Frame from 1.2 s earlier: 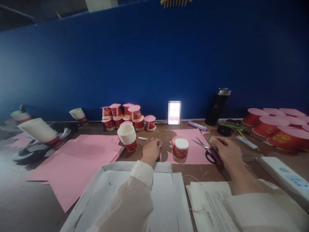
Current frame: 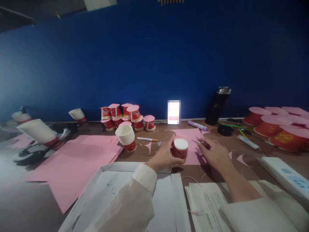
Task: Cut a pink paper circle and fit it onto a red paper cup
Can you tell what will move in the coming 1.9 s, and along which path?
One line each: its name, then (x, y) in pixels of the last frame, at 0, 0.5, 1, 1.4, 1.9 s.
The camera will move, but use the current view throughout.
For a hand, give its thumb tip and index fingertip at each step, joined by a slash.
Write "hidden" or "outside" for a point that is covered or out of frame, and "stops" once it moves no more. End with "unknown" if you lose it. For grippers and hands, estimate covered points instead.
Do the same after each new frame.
pink paper circle: hidden (184, 135) (187, 132) (193, 125) (183, 135)
left hand: (185, 163)/(177, 135) (185, 161)/(180, 139) (186, 162)/(179, 138) (178, 143)/(171, 132) (172, 132)/(175, 142)
right hand: (199, 143)/(197, 140) (185, 139)/(185, 134) (192, 129)/(193, 126) (200, 128)/(202, 129) (196, 135)/(199, 138)

